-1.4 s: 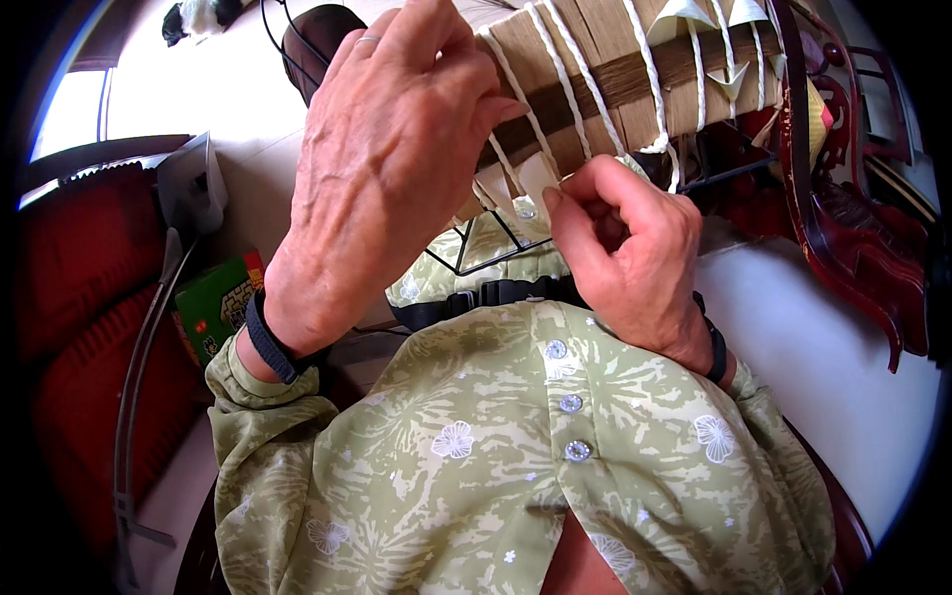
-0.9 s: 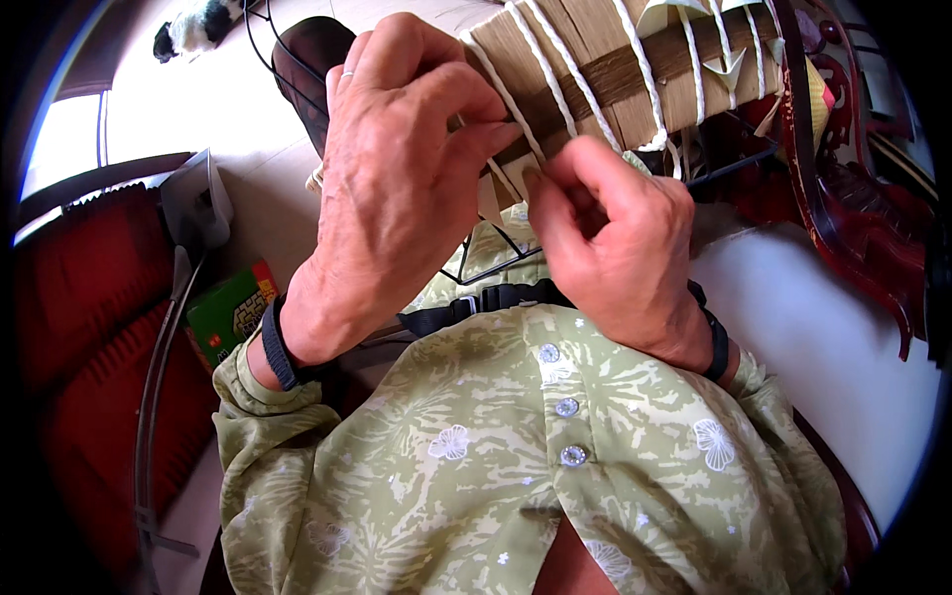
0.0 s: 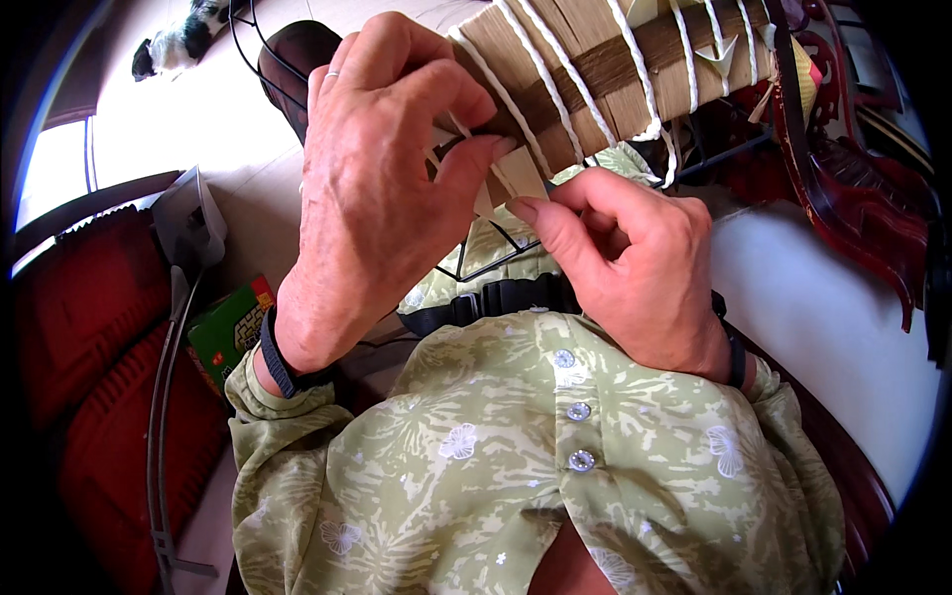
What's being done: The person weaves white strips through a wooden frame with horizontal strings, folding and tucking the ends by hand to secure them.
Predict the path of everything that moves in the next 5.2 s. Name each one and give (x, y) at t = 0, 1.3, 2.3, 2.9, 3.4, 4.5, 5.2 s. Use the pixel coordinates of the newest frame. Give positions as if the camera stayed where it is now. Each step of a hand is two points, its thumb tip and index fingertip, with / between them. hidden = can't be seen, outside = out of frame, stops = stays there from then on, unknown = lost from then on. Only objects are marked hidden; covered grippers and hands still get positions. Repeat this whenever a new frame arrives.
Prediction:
wire basket frame with woven brown panel and white cords: (558, 92) (559, 83) (563, 74) outside outside outside hidden
flat white husk strip: (518, 174) (496, 83) (469, 70) outside outside (415, 11) outside
left hand: (474, 153)/(472, 117) (456, 50)/(450, 39) (565, 13)/(533, 32) unknown
right hand: (535, 212)/(571, 216) (544, 144)/(583, 167) (630, 117)/(624, 130) (700, 249)/(732, 239) (478, 3)/outside (419, 85)/(448, 79) outside

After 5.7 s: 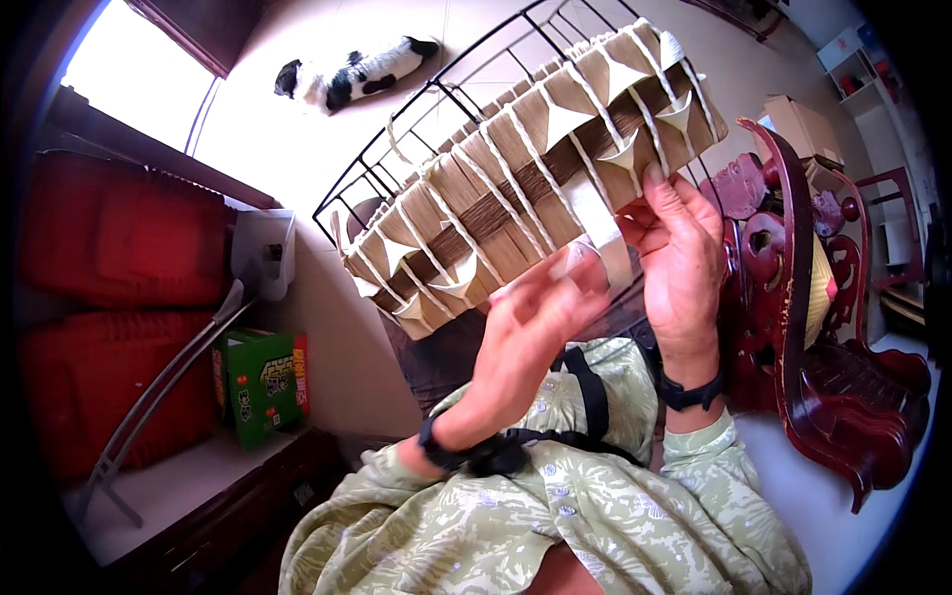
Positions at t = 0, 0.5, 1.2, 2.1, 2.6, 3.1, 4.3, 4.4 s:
wire basket frame with woven brown panel and white cords: (521, 186) (538, 206) (549, 172) (555, 179) (552, 163) (556, 160) (562, 165) (564, 163)
flat white husk strip: (598, 223) (593, 269) (598, 243) (621, 213) (548, 197) (551, 196) (528, 161) (525, 160)
left hand: (562, 284)/(577, 257) (494, 173)/(501, 126) (548, 187)/(525, 145) (560, 236)/(556, 161) (526, 203)/(542, 180) (543, 194)/(521, 205) (523, 183)/(534, 159) (526, 185)/(533, 152)
right hand: (656, 170)/(639, 183) (659, 196)/(643, 216) (611, 285)/(619, 285) (617, 299)/(621, 283) (594, 244)/(608, 247) (578, 244)/(598, 241) (531, 267)/(551, 252) (544, 259)/(556, 248)

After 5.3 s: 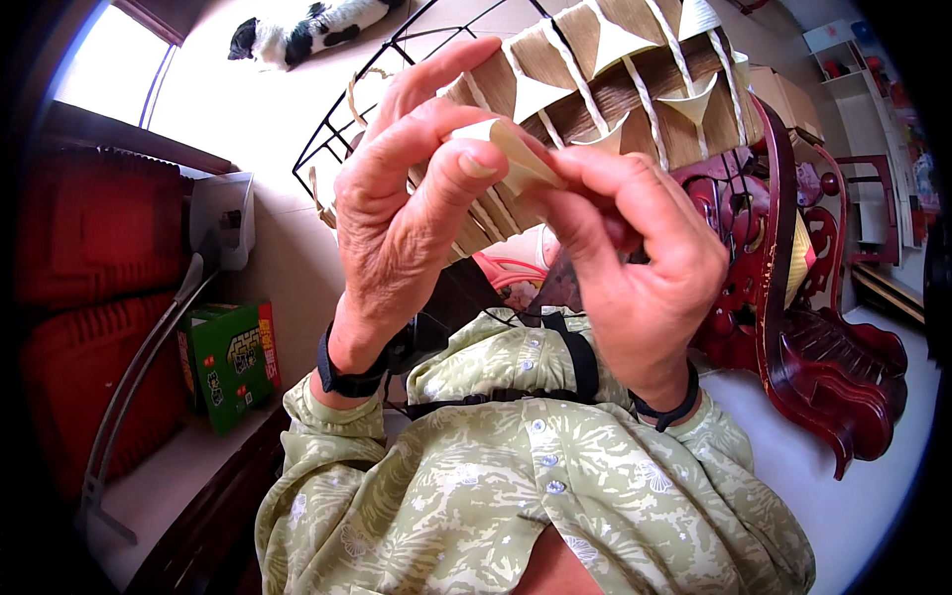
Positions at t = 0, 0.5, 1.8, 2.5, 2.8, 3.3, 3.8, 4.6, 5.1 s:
wire basket frame with woven brown panel and white cords: (543, 119) (531, 125) (524, 143) (516, 151) (507, 159) (513, 151) (511, 148) (527, 140) (535, 123)
flat white husk strip: (513, 152) (523, 179) (535, 209) (533, 202) (516, 222) (514, 227) (519, 212) (502, 218) (530, 202)
left hand: (498, 156)/(526, 145) (523, 203)/(498, 151) (476, 202)/(468, 184) (480, 200)/(450, 205) (471, 233)/(449, 218) (472, 231)/(450, 204) (486, 228)/(472, 190) (511, 231)/(506, 177) (457, 170)/(457, 142)
right hand: (547, 189)/(560, 155) (570, 204)/(580, 192) (557, 236)/(573, 213) (526, 242)/(538, 227) (514, 255)/(541, 206) (518, 236)/(518, 208) (528, 232)/(513, 225) (544, 227)/(543, 212) (561, 198)/(566, 183)

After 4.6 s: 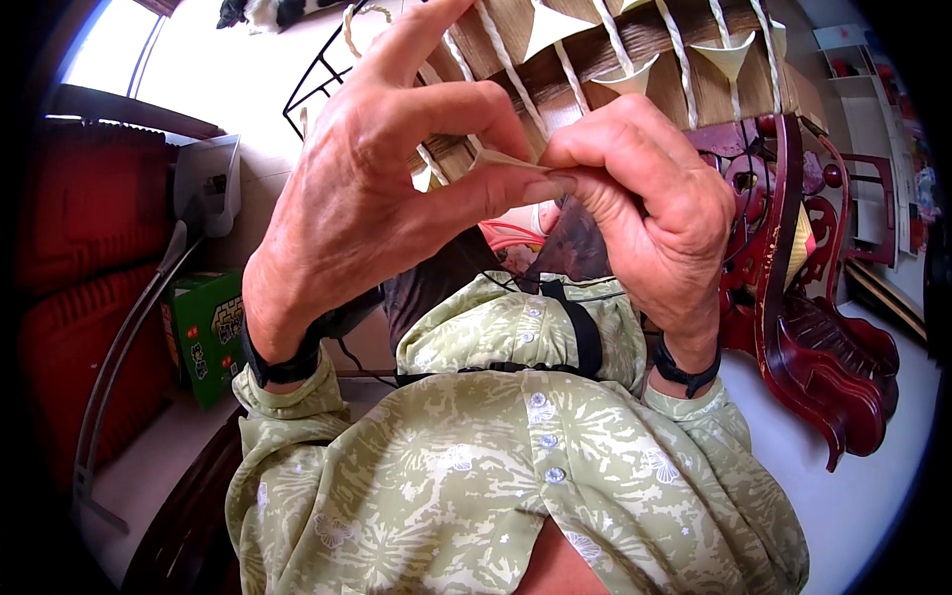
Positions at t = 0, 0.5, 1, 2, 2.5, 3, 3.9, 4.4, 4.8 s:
wire basket frame with woven brown panel and white cords: (547, 74) (549, 66) (559, 54) (575, 43) (576, 48) (583, 48) (572, 53) (577, 44) (580, 42)
flat white husk strip: (513, 161) (543, 147) (583, 126) (625, 114) (613, 134) (593, 105) (569, 111) (568, 93) (567, 99)
left hand: (524, 174)/(520, 114) (459, 113)/(461, 81) (535, 96)/(544, 38) (572, 115)/(548, 94) (550, 132)/(537, 102) (569, 121)/(518, 97) (548, 115)/(530, 107) (560, 104)/(544, 92) (555, 45)/(550, 25)
right hand: (559, 175)/(560, 156) (577, 145)/(585, 128) (610, 128)/(630, 128) (639, 115)/(660, 100) (651, 149)/(652, 121) (613, 140)/(624, 124) (603, 155)/(608, 128) (583, 145)/(589, 121) (583, 142)/(599, 124)

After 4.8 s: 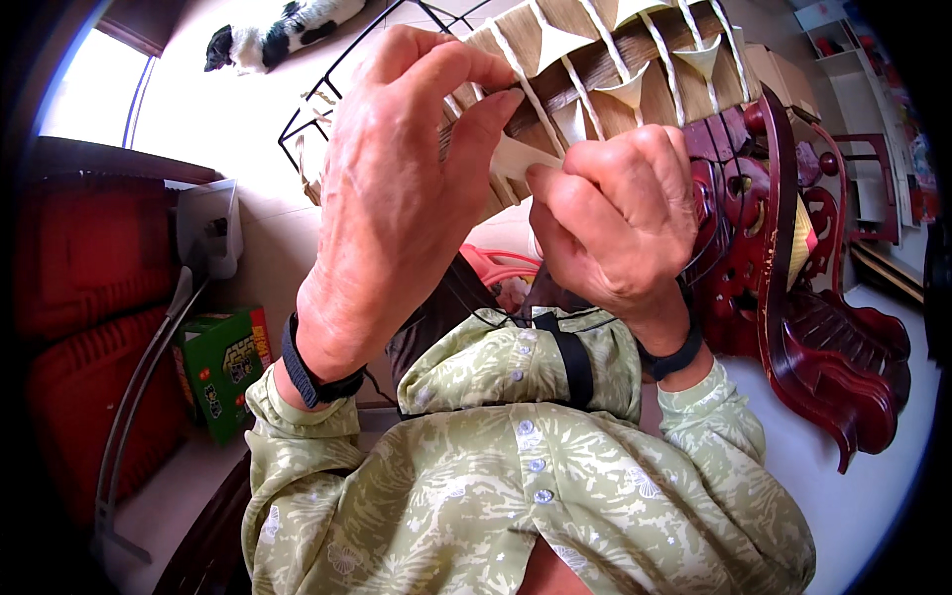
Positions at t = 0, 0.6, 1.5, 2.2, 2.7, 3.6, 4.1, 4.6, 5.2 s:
wire basket frame with woven brown panel and white cords: (527, 95) (533, 102) (534, 105) (519, 108) (519, 112) (520, 116) (523, 114) (522, 116) (534, 103)
flat white husk strip: (521, 158) (521, 163) (534, 162) (539, 158) (542, 160) (542, 215) (546, 213) (549, 202) (517, 234)
left hand: (500, 104)/(494, 81) (508, 121)/(480, 107) (510, 130)/(489, 109) (494, 164)/(476, 112) (496, 131)/(474, 101) (455, 109)/(449, 104) (459, 76)/(432, 70) (461, 92)/(433, 92) (432, 76)/(436, 73)
right hand: (542, 199)/(554, 183) (564, 196)/(564, 183) (562, 199)/(565, 186) (568, 189)/(570, 166) (576, 200)/(573, 182) (600, 133)/(598, 93) (591, 133)/(584, 94) (616, 144)/(617, 110) (630, 153)/(601, 186)

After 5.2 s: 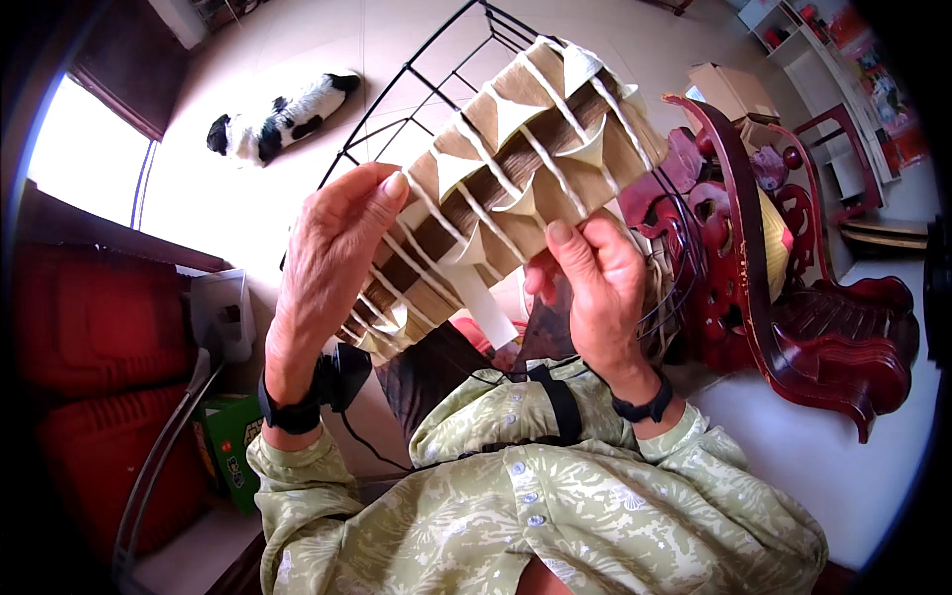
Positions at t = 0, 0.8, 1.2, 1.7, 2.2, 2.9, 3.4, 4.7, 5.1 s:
wire basket frame with woven brown panel and white cords: (476, 193) (519, 259) (541, 373) (546, 381) (541, 385) (549, 412) (526, 397) (523, 384) (516, 393)
flat white husk strip: (479, 297) (582, 210) (554, 320) (557, 337) (541, 328) (558, 384) (538, 364) (524, 411) (514, 435)
left hand: (398, 184)/(403, 179) (553, 388)/(541, 337) (456, 342)/(462, 325) (484, 394)/(509, 331) (473, 385)/(507, 333) (486, 402)/(526, 367) (484, 412)/(525, 367) (495, 423)/(516, 390) (467, 352)/(473, 321)
right hand: (554, 217)/(541, 248) (468, 160)/(484, 171) (444, 289)/(467, 296) (566, 305)/(596, 299) (556, 313)/(575, 317) (577, 360)/(572, 353) (545, 334)/(555, 322) (536, 457)/(533, 423) (523, 460)/(530, 462)

